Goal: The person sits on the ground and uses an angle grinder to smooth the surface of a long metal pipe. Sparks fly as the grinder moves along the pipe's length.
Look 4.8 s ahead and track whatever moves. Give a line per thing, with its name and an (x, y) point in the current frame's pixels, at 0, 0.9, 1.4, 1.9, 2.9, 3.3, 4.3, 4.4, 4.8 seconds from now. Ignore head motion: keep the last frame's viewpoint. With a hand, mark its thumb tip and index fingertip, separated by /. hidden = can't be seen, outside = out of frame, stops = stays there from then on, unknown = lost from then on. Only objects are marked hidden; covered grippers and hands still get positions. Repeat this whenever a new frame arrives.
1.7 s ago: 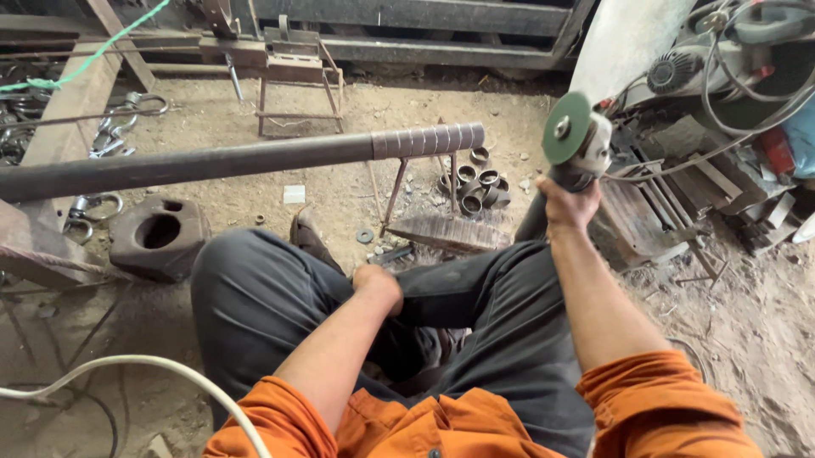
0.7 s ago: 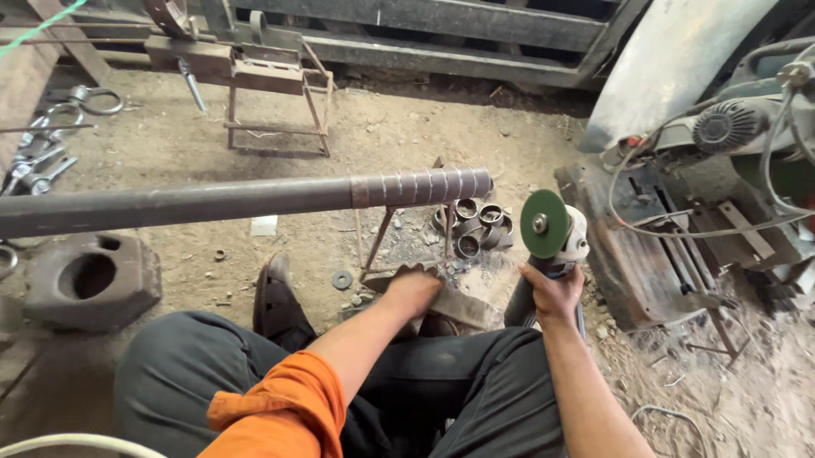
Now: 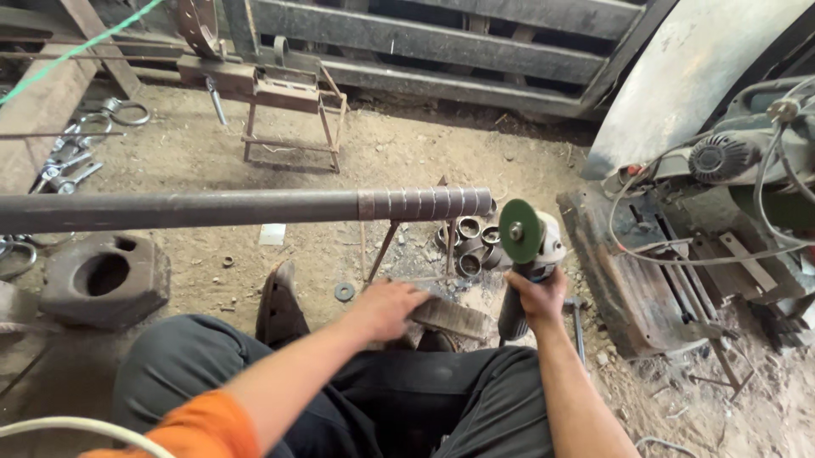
angle grinder with green disc: (531, 258) (509, 253) stops
long metal pipe with chalk marks: (252, 207) (237, 211) (236, 211) (236, 211) stops
left hand: (403, 320)/(421, 296) (293, 234)/(295, 198) (291, 233)/(293, 201) (291, 232)/(293, 202) (290, 231)/(290, 201) (291, 232)/(289, 201) (291, 230)/(286, 199) stops
right hand: (507, 272)/(522, 256) (488, 272)/(503, 259) (486, 275)/(506, 261) (487, 278)/(503, 266) (486, 277)/(502, 265) (486, 278)/(506, 267) (485, 275)/(505, 264) stops

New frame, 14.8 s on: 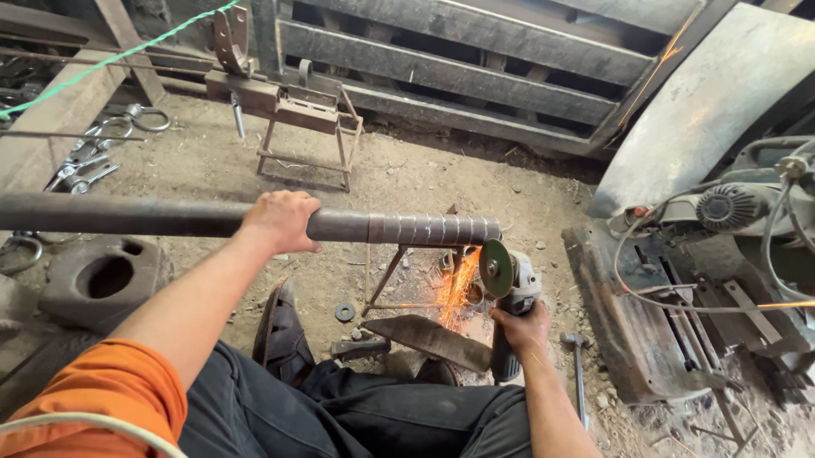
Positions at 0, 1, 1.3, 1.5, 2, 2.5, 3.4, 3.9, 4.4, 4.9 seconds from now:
left hand: (319, 252)/(311, 213) (316, 247)/(306, 221) (318, 246)/(306, 221) (317, 246)/(307, 220) (315, 242)/(304, 217) (315, 240)/(305, 214) (315, 238)/(306, 213) (314, 236)/(306, 210) (313, 253)/(310, 218) (316, 246)/(312, 220)

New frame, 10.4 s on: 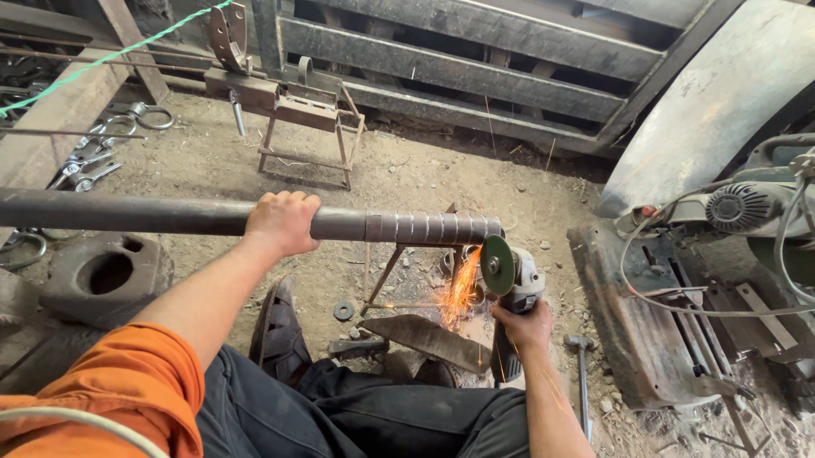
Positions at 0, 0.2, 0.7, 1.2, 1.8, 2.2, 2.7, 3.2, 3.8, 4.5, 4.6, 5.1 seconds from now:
left hand: (316, 245)/(307, 214) (309, 246)/(307, 216) (317, 241)/(312, 214) (328, 246)/(321, 205) (317, 249)/(319, 208) (320, 244)/(319, 213) (315, 242)/(311, 211) (319, 242)/(314, 211) (319, 238)/(313, 211) (320, 235)/(314, 208) (318, 236)/(314, 206) (310, 246)/(320, 201)

